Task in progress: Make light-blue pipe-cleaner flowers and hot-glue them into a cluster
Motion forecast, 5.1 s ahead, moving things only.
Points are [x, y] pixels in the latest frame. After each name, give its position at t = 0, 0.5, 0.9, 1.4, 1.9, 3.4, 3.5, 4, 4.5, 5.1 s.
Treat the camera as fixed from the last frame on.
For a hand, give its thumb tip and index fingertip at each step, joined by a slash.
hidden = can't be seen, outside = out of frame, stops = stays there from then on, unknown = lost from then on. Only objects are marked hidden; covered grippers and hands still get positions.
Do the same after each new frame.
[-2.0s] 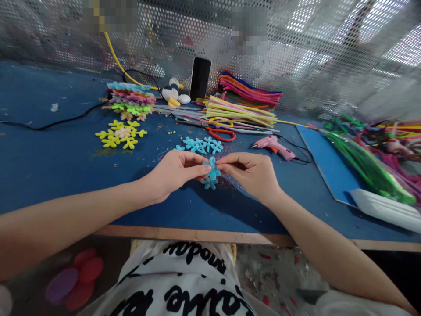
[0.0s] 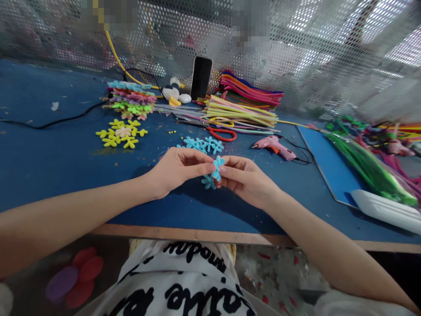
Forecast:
left hand: [220, 170]/[214, 166] [216, 167]/[215, 164] [213, 169]/[216, 168] [204, 173]/[206, 177] [205, 172]/[198, 175] [216, 173]/[206, 176] [215, 172]/[205, 178] [214, 168]/[209, 175] [211, 170]/[207, 178] [211, 173]/[205, 180]
right hand: [219, 168]/[218, 168] [218, 166]/[223, 172] [217, 169]/[217, 175] [211, 175]/[212, 178] [210, 170]/[213, 177] [214, 169]/[214, 176] [214, 170]/[212, 175] [216, 163]/[216, 171] [214, 166]/[211, 170] [213, 167]/[215, 180]

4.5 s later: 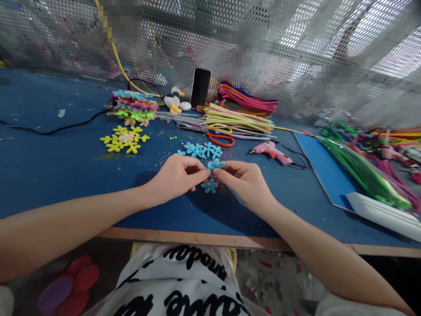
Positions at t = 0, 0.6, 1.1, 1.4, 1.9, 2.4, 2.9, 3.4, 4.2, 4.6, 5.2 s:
light-blue pipe-cleaner flower: [214, 166] [212, 170] [213, 166] [211, 171] [211, 176] [212, 169] [210, 171] [212, 168] [211, 174] [212, 173] [208, 161]
left hand: [211, 174]/[206, 182] [211, 178]/[204, 184] [213, 172]/[208, 179] [209, 180]/[204, 183] [207, 183]/[202, 190] [213, 172]/[208, 179] [213, 183]/[205, 185] [214, 176]/[207, 176] [210, 178]/[206, 180] [218, 176]/[205, 180] [209, 163]/[203, 160]
right hand: [213, 170]/[211, 174] [212, 171]/[214, 184] [216, 171]/[213, 177] [212, 176]/[212, 178] [209, 181]/[212, 183] [212, 174]/[212, 177] [211, 172]/[213, 180] [216, 166]/[216, 173] [212, 169]/[212, 171] [213, 170]/[216, 174] [215, 167]/[214, 164]

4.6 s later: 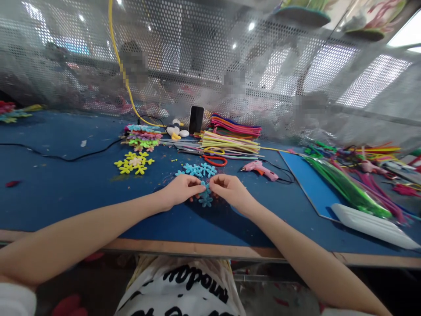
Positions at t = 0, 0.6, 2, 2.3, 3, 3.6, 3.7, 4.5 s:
light-blue pipe-cleaner flower: [205, 187] [202, 178] hidden [212, 185] stops
white earbud case: [184, 133] [184, 133] hidden hidden [198, 174] [194, 178] [195, 178] [193, 168]
left hand: [211, 191]/[201, 195] [204, 180]/[199, 178] [195, 134]/[192, 130] unknown
right hand: [207, 186]/[210, 190] [210, 184]/[209, 181] [211, 186]/[210, 190] [212, 183]/[211, 186] [198, 184]/[197, 182] [202, 186]/[201, 176] [202, 186]/[200, 174] [205, 175]/[199, 172]

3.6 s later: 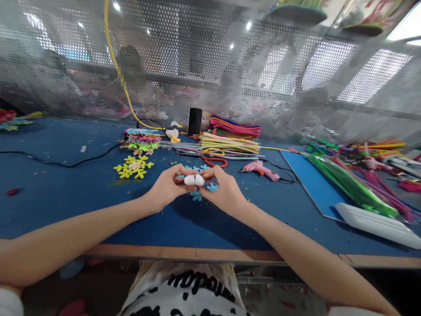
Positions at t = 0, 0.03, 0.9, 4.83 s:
white earbud case: [194, 180] [195, 181] [191, 170] [187, 169]
left hand: [200, 190]/[190, 179] [201, 191]/[190, 180] [192, 178]/[180, 168] [189, 175]/[178, 167]
right hand: [202, 188]/[201, 178] [202, 188]/[199, 176] [204, 177]/[199, 174] unknown

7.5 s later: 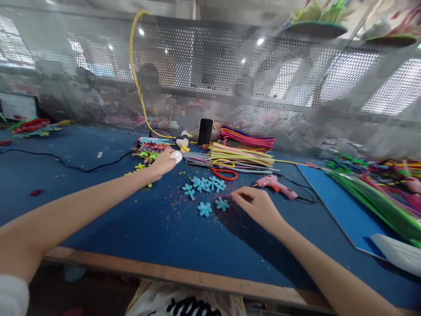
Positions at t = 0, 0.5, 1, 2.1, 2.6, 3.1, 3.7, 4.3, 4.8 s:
left hand: [177, 164]/[178, 154] [200, 141]/[201, 135] [211, 131]/[216, 133] [210, 127]/[215, 131] [218, 153]/[221, 151] [200, 218]/[208, 215] [198, 223]/[201, 221] [198, 220]/[199, 222] [198, 219]/[200, 221]
right hand: [233, 193]/[231, 199] [232, 198]/[230, 205] [233, 201]/[231, 210] [234, 200]/[233, 208] [227, 206]/[222, 199] [229, 200]/[227, 203] [228, 180]/[225, 184] [223, 166]/[220, 169] [227, 190]/[224, 196]

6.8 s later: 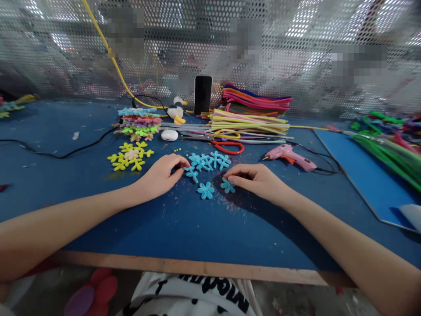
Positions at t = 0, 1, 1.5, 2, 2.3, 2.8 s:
light-blue pipe-cleaner flower: [228, 185] [227, 186] [224, 188] [222, 193] stops
left hand: [183, 169]/[188, 168] [196, 208]/[211, 200] [196, 204]/[206, 199] [197, 199]/[198, 196] [195, 207]/[201, 206] [196, 194]/[194, 194]
right hand: [227, 178]/[223, 179] [230, 196]/[220, 181] [229, 195]/[220, 182] [229, 181]/[224, 180] [226, 195]/[219, 187] [225, 200]/[220, 192]

